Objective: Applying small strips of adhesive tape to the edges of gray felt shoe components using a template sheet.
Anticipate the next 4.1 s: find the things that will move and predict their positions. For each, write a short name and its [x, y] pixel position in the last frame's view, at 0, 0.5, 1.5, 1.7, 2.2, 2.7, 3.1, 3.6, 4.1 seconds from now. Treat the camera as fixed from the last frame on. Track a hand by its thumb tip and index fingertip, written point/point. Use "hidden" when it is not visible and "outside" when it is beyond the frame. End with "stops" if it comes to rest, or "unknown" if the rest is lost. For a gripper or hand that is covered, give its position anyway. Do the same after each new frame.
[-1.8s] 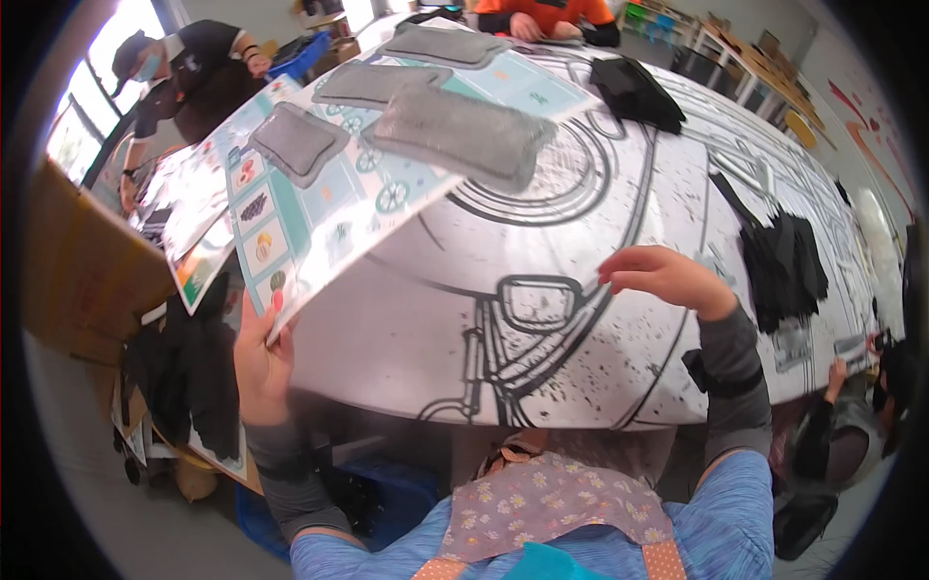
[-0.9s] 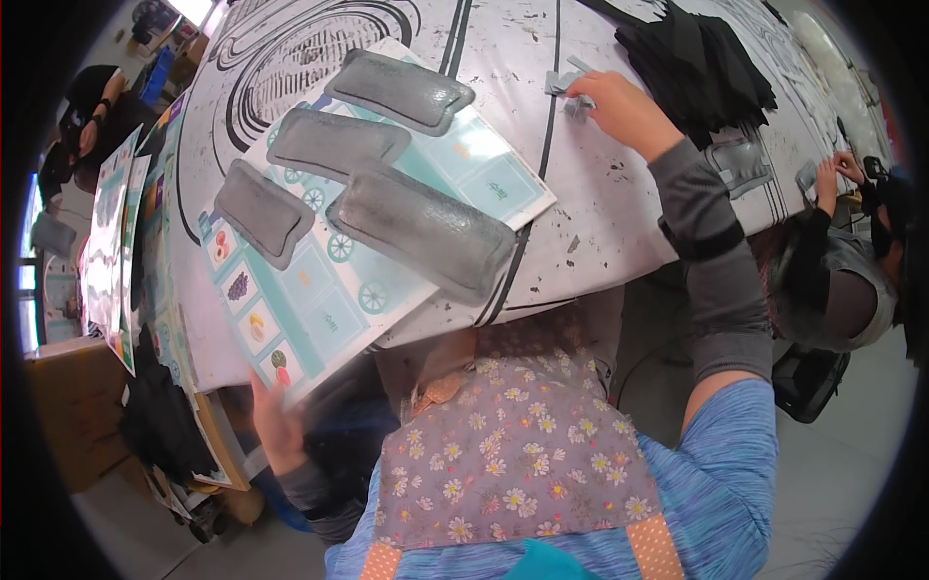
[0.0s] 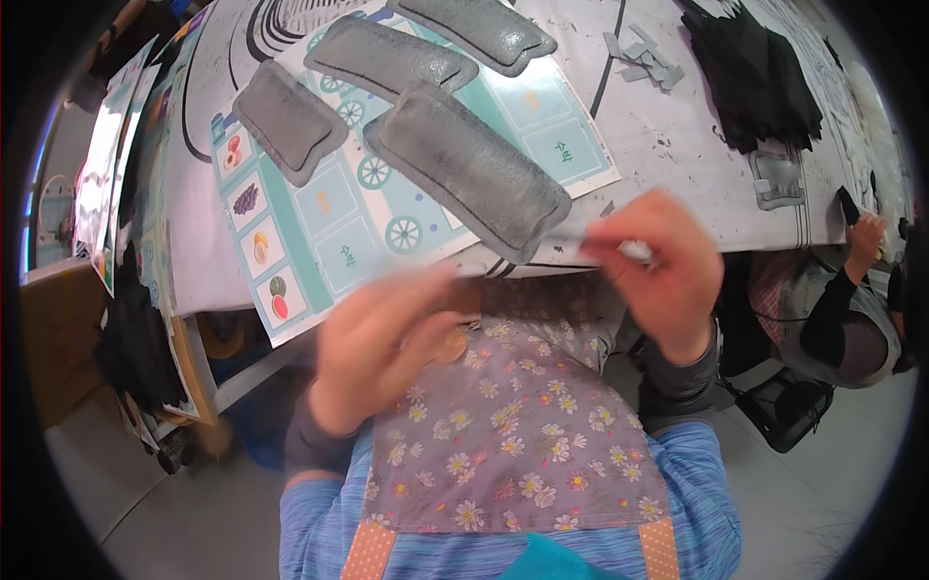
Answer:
small gray tape strip: [569, 241] [516, 320] [538, 216] stops
left hand: [432, 318]/[436, 271] [490, 329]/[511, 311] [513, 274]/[508, 267] [521, 269]/[515, 262] [525, 254]/[519, 244] [421, 207]/[428, 200] [376, 91]/[373, 90] [383, 93]/[375, 94] [386, 100]/[374, 97]
right hand: [586, 247]/[590, 230] [552, 318]/[551, 307] [561, 226]/[559, 225] [558, 224]/[558, 223] [549, 231]/[562, 223] [553, 227]/[570, 223] stops

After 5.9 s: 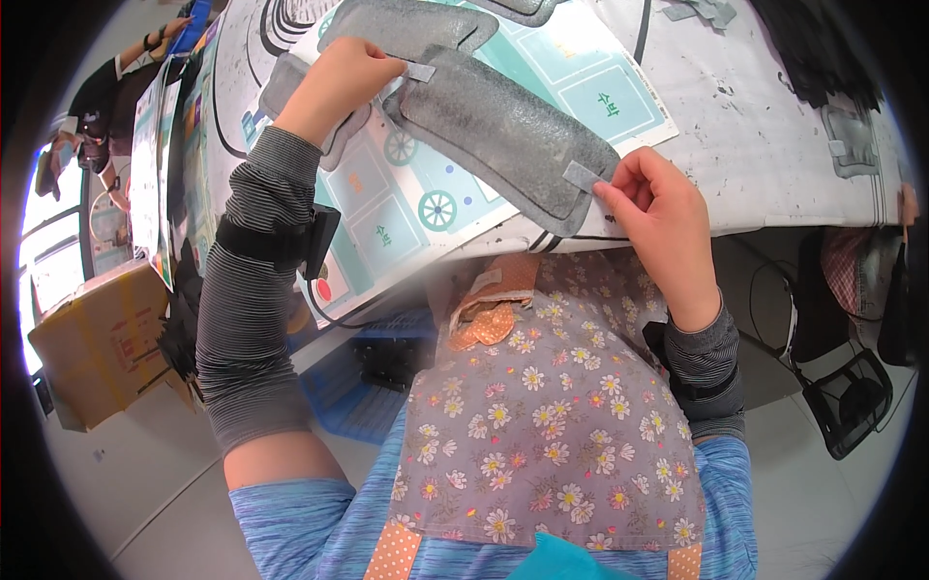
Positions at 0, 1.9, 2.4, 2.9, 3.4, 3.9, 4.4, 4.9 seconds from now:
large gray felt piece: [499, 139] [496, 144] [521, 160] [562, 207] [605, 217] [628, 221] [632, 222] [636, 221]
small gray tape strip: [418, 71] [404, 78] [427, 91] [493, 143] [532, 173] [568, 196] stops
left hand: [398, 68]/[378, 72] [379, 76]/[363, 64] [398, 93]/[379, 76] [462, 139]/[446, 126] [505, 168]/[500, 161] [543, 194]/[537, 183] stops

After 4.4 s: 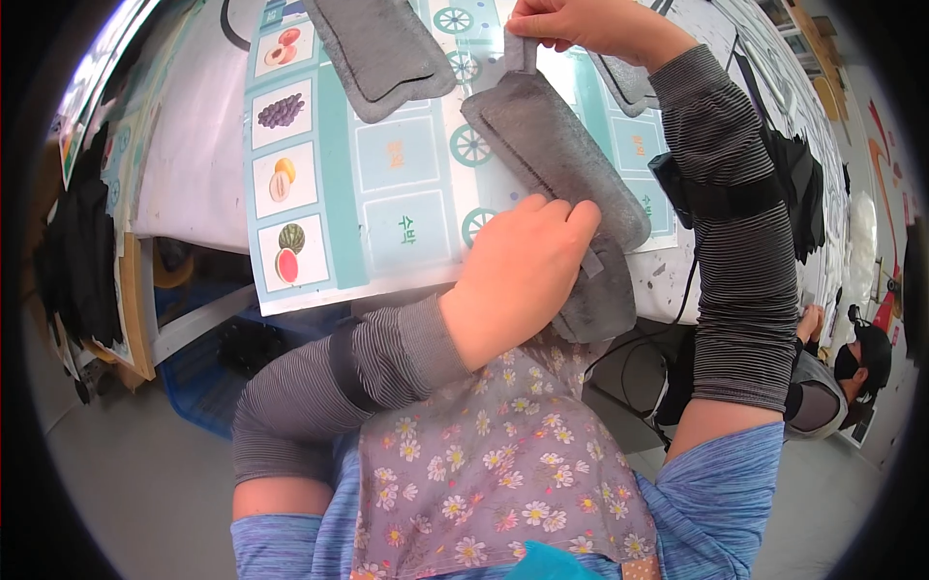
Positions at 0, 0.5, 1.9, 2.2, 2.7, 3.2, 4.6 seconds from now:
large gray felt piece: [598, 290] [599, 290] [604, 290] [603, 291] [600, 293] [610, 289] [627, 304]
small gray tape strip: [520, 51] hidden [495, 85] [507, 101] [507, 103] [490, 98] [482, 82]
left hand: [566, 250]/[572, 237] [568, 246]/[575, 237] [567, 245]/[572, 235] [566, 246]/[571, 234] [565, 243]/[570, 232] [584, 266]/[580, 248] [599, 340]/[620, 354]
right hand: [517, 27]/[527, 36] [727, 111]/[727, 111] [492, 82]/[481, 75] [497, 85]/[484, 75] [518, 94]/[506, 88] [495, 74]/[503, 69] [498, 79]/[485, 72]

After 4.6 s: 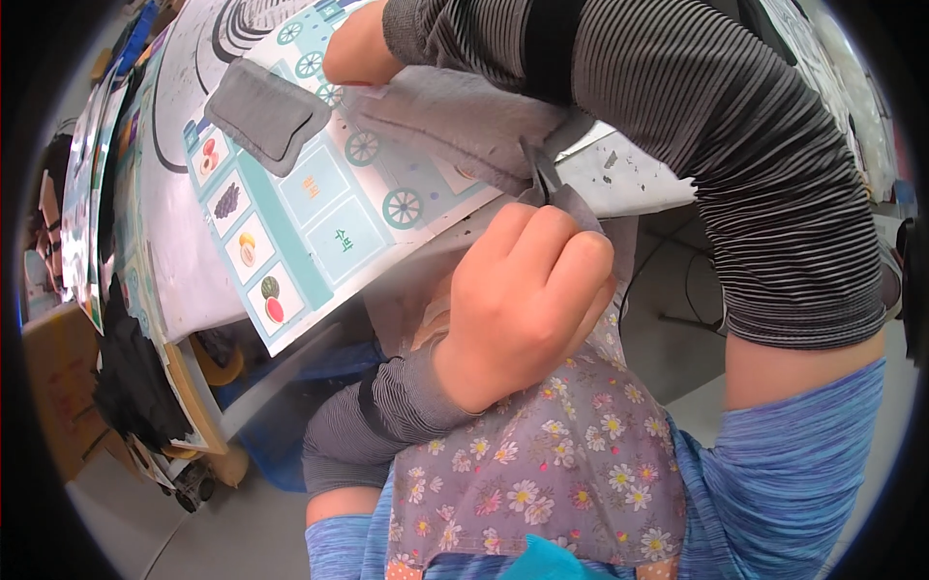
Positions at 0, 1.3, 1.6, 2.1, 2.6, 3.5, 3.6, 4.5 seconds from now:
large gray felt piece: [573, 210] [684, 166] [371, 187] [309, 254] [327, 272] stops
small gray tape strip: hidden hidden [246, 237] [231, 304] [242, 293] [221, 287] [171, 302] [246, 283]
left hand: [571, 264]/[583, 267] [684, 230]/[696, 239] [246, 288]/[184, 325] [227, 327]/[210, 333] [196, 318]/[180, 319] [207, 297]/[209, 299] [164, 312]/[168, 311] [234, 284]/[237, 284]
right hand: [378, 80]/[368, 81] outside [673, 81]/[649, 57] [451, 264]/[418, 237] [456, 267]/[421, 233] [451, 268]/[420, 233] stops

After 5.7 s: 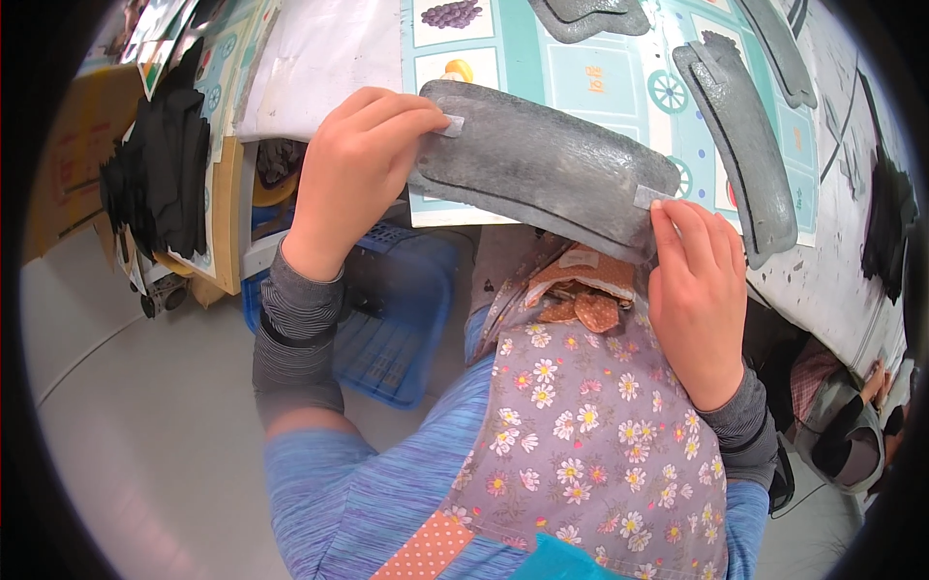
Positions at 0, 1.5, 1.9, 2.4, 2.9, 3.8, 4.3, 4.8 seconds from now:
large gray felt piece: [546, 167] [572, 158] hidden [865, 393] [871, 315] stops
small gray tape strip: [650, 199] hidden hidden [850, 401] [863, 303] stops
small gray tape strip: [450, 126] [426, 130] hidden hidden hidden hidden hidden hidden
small gray tape strip: hidden hidden hidden hidden hidden [872, 153] [828, 220] [777, 264]
left hand: [412, 133]/[436, 117] [198, 198]/[213, 59] [209, 203]/[256, 6] [636, 54]/outside [645, 40]/[742, 29] [748, 57]/[814, 81] [810, 181]/[825, 72] [719, 435]/[820, 394]
right hand: [671, 256]/[668, 209] [696, 168]/[684, 159] [883, 390]/[892, 357] [854, 401]/[860, 395] [838, 192]/[836, 179] [874, 176]/[875, 151] [834, 262]/[833, 227] [796, 294]/[779, 269]

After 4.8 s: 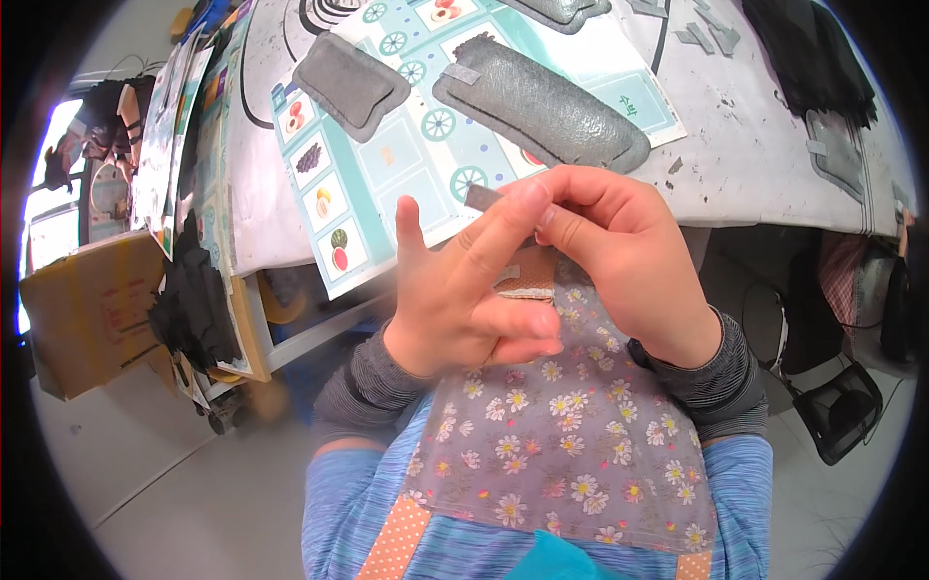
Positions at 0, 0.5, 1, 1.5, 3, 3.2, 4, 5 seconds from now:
small gray tape strip: [485, 199] [553, 265] [534, 207] [595, 196] [605, 175] stops
left hand: [553, 375]/[557, 278] [485, 313]/[485, 274] [283, 217]/[374, 116] [337, 219]/[405, 124] [571, 211]/[587, 177] [577, 216]/[592, 179] [582, 205]/[595, 171] [581, 203]/[598, 171]
right hand: [540, 203]/[508, 197] [557, 250]/[525, 249] [569, 211]/[540, 195] [620, 209]/[610, 191] [625, 218]/[623, 197] [626, 216]/[624, 197] stops

